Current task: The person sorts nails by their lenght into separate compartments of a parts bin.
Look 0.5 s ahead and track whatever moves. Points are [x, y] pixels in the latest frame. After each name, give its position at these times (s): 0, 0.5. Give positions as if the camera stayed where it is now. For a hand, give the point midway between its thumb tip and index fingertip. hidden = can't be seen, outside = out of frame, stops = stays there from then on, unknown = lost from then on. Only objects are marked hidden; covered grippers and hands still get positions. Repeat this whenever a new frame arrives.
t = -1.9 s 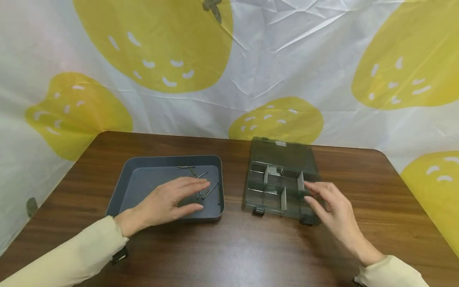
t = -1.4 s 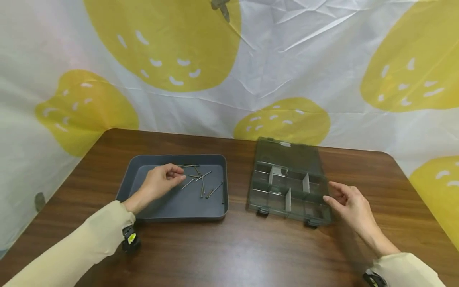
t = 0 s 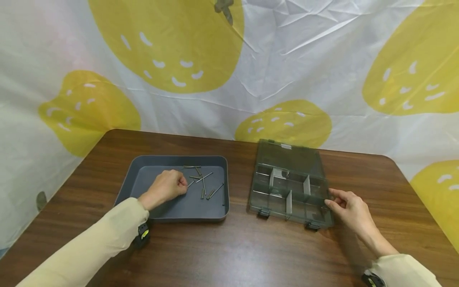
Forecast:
long silver nail: [191, 183] [197, 175]
left hand: [189, 185] [198, 177]

